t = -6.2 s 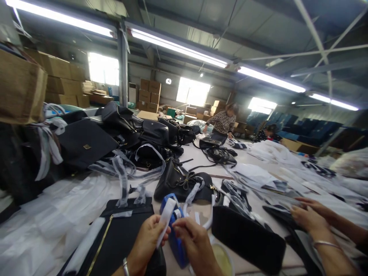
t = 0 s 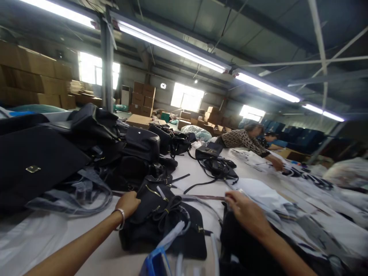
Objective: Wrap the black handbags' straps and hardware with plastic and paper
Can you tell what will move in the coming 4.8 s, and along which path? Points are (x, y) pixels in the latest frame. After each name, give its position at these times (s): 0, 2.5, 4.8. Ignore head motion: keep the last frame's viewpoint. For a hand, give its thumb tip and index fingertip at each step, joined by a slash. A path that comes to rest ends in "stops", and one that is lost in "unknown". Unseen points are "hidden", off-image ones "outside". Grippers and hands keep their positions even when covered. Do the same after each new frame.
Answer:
black handbag with gold zipper: (247, 239) (259, 249) (259, 249)
black drawstring backpack: (163, 222) outside outside
left hand: (143, 198)/(139, 202) outside unknown
right hand: (231, 200)/(227, 194) outside outside

